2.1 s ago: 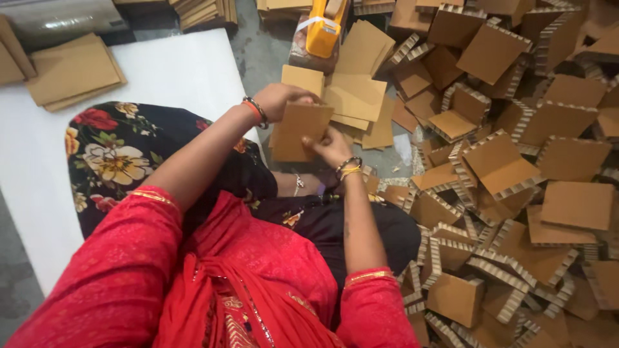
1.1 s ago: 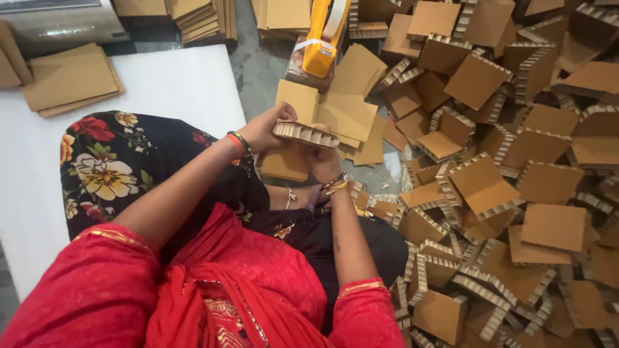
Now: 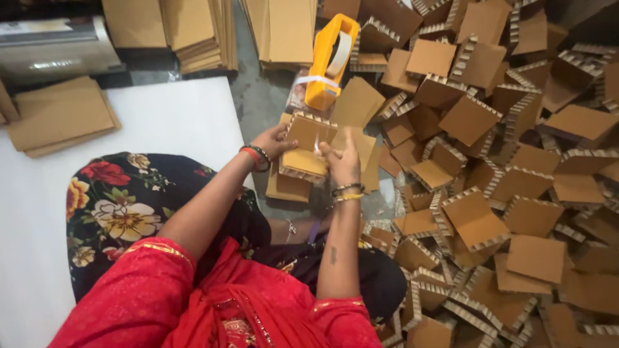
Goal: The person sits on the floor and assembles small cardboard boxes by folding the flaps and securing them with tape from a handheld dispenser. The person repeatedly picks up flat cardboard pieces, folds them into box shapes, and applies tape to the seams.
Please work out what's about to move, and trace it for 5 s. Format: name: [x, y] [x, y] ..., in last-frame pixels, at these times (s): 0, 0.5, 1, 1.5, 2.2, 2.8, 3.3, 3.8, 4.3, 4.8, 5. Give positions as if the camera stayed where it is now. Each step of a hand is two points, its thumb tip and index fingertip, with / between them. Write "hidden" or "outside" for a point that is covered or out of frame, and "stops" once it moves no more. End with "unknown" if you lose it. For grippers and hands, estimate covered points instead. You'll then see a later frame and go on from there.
L-shaped honeycomb cardboard piece: [308, 147] [306, 147] [310, 146] [337, 171] [312, 147] [316, 150] [301, 144] [302, 143] [307, 142] [320, 171] [311, 162]
left hand: [298, 142]/[297, 126] [294, 143]/[292, 126] [297, 142]/[297, 121] [313, 174]/[330, 169] [301, 150]/[293, 125] [307, 147]/[313, 124] [299, 132]/[294, 105] [297, 129]/[292, 102] [302, 136]/[304, 114] [322, 170]/[337, 163] [314, 157]/[324, 122]
right hand: [322, 144]/[340, 128] [309, 145]/[331, 127] [326, 119]/[326, 122] [350, 174]/[349, 154] [330, 155]/[346, 152] [325, 156]/[331, 142] [336, 78]/[333, 85] [316, 141]/[323, 135] [322, 119]/[320, 120] [352, 162]/[352, 147] [324, 168]/[342, 147]

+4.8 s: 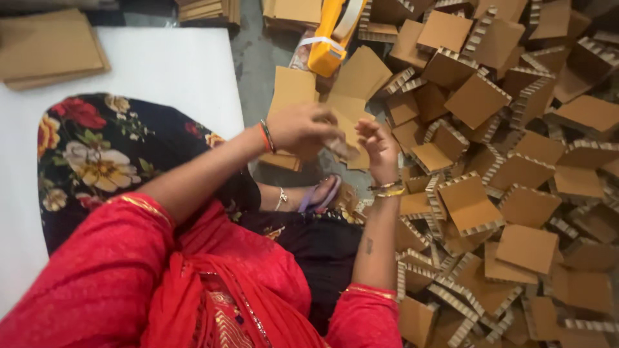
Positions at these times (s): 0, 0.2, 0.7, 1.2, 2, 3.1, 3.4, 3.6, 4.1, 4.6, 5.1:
L-shaped honeycomb cardboard piece: [324, 145] [315, 134] [316, 116] [315, 110] [313, 121] hidden hidden hidden hidden hidden hidden
L-shaped honeycomb cardboard piece: [469, 205] [469, 205] [469, 205] [469, 205] [469, 205] [488, 207] [463, 156] [325, 144] [302, 139] [299, 132] [308, 130]
left hand: [326, 144]/[343, 138] [319, 129]/[333, 92] [305, 129]/[321, 78] [307, 123]/[315, 79] [300, 140]/[316, 94] [310, 56]/[308, 13] unknown
right hand: [357, 139]/[358, 124] [328, 142]/[349, 122] [361, 87]/[352, 84] [339, 95]/[347, 88] [333, 68]/[337, 79] [492, 203]/[512, 222] [466, 169]/[477, 168] [345, 132]/[336, 116] [311, 133]/[307, 106] [306, 126]/[305, 104] [346, 126]/[365, 105]

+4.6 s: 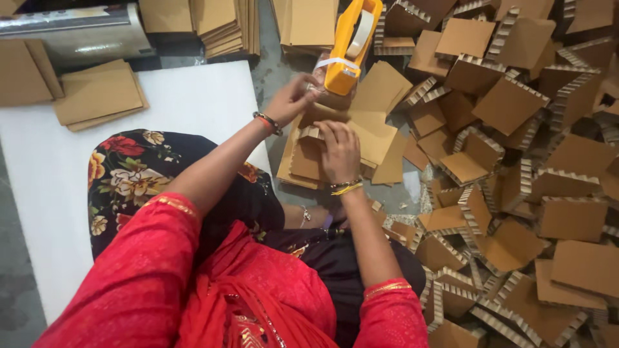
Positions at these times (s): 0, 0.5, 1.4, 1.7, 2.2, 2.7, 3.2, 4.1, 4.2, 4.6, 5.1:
L-shaped honeycomb cardboard piece: [311, 150] [324, 147] [330, 150] [329, 150] [330, 140] [329, 145] [341, 141] [321, 146] [320, 146] [320, 135] [316, 146]
thin creased cardboard sheet: hidden [366, 134] [382, 155] [394, 141] [319, 160] [316, 156] [324, 165] hidden hidden hidden hidden
left hand: [315, 105]/[315, 91] [305, 128]/[318, 121] [307, 127]/[320, 115] [306, 127]/[320, 114] [305, 132]/[315, 116] [308, 140]/[311, 118] [324, 145]/[333, 113] [313, 146]/[314, 133] [313, 143]/[313, 133] [316, 131]/[318, 123] [314, 140]/[318, 132]
right hand: [322, 144]/[318, 123] [363, 141]/[381, 119] [398, 161]/[402, 163] [401, 143]/[405, 143] [328, 147]/[350, 132] [334, 147]/[340, 132] [333, 149]/[343, 132] [360, 112]/[356, 106] [372, 80]/[368, 78] [365, 92]/[364, 92] [331, 136]/[351, 117]

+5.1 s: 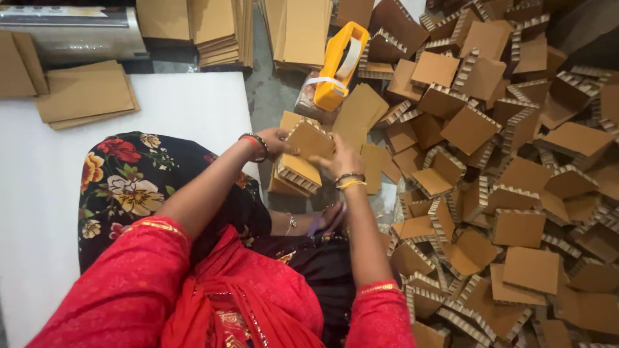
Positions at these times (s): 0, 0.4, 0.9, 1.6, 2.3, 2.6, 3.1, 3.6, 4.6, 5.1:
L-shaped honeycomb cardboard piece: [305, 155] [306, 153] [340, 195] [328, 190] [324, 151] [309, 147] [311, 151] [311, 157] [341, 172] [322, 154]
left hand: [299, 151]/[302, 144] [300, 152]/[303, 139] [320, 188]/[331, 180] [316, 186]/[333, 172] [313, 147]/[313, 127] [310, 141]/[313, 125] [309, 134]/[306, 119] [304, 146]/[311, 126] [335, 178]/[352, 161] [314, 164]/[338, 124]
right hand: [315, 148]/[333, 132] [327, 109]/[324, 115] [347, 189]/[343, 178] [336, 180]/[340, 159] [343, 161]/[347, 152] [342, 90]/[343, 92] [322, 137]/[321, 152] [340, 112]/[333, 117] [341, 179]/[357, 151] [325, 165]/[332, 154]

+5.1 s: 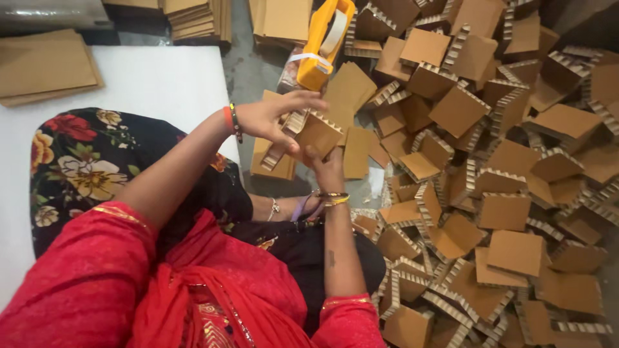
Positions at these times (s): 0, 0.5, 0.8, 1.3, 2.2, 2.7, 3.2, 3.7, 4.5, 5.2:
L-shaped honeycomb cardboard piece: [305, 138] [293, 118] [293, 124] [295, 118] [322, 154] [323, 159] hidden hidden hidden hidden
L-shaped honeycomb cardboard piece: [426, 158] [426, 158] [426, 158] [426, 158] [426, 158] [426, 158] [426, 160] [370, 138] [281, 149] [280, 145]
thin creased cardboard sheet: hidden hidden hidden hidden hidden hidden [326, 128] [326, 128] [326, 128] [338, 139]
left hand: [294, 149]/[320, 106] [289, 118]/[291, 92] [290, 123]/[295, 100] [292, 123]/[294, 98] [305, 173]/[325, 152] [303, 188]/[333, 172] [212, 55]/[191, 39] [260, 116]/[261, 96] [274, 134]/[278, 118] [266, 127]/[278, 114]
right hand: [309, 149]/[317, 137] [332, 97]/[335, 95] [334, 59]/[335, 65] [302, 121]/[331, 102] [327, 126]/[320, 121] [337, 153]/[329, 149] [433, 151]/[464, 143] [378, 141]/[390, 137] [302, 143]/[311, 132] [342, 145]/[349, 148]

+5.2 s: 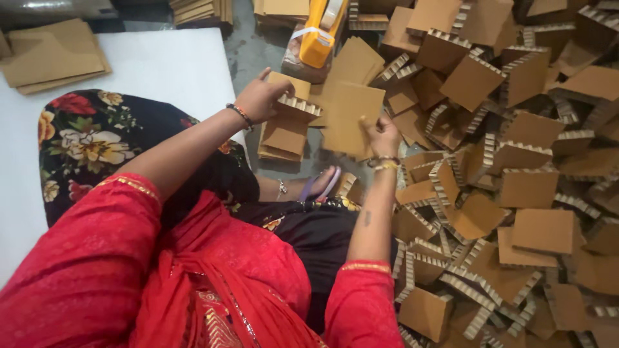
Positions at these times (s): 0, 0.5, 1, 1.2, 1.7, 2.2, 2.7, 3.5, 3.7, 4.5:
L-shaped honeycomb cardboard piece: [290, 124] [292, 126] [298, 110] [300, 114] [292, 86] [293, 101] [291, 112] [328, 141] [331, 159] [307, 100]
thin creased cardboard sheet: [351, 118] [285, 142] [283, 139] [285, 141] hidden hidden hidden hidden hidden hidden
left hand: [275, 107]/[287, 93] [279, 118]/[292, 103] [294, 117]/[298, 85] [291, 121]/[298, 89] [288, 91]/[285, 76] [292, 104]/[293, 91] [290, 116]/[291, 100] [310, 138]/[320, 124] [313, 152]/[324, 144] [293, 100]/[305, 79]
right hand: [356, 124]/[363, 128] [300, 128]/[314, 113] [300, 125]/[306, 112] [299, 124]/[303, 115] [330, 58]/[325, 59] [329, 76]/[327, 91] [300, 110]/[317, 94] [342, 132]/[339, 121] [348, 125]/[351, 114] [326, 114]/[354, 94]

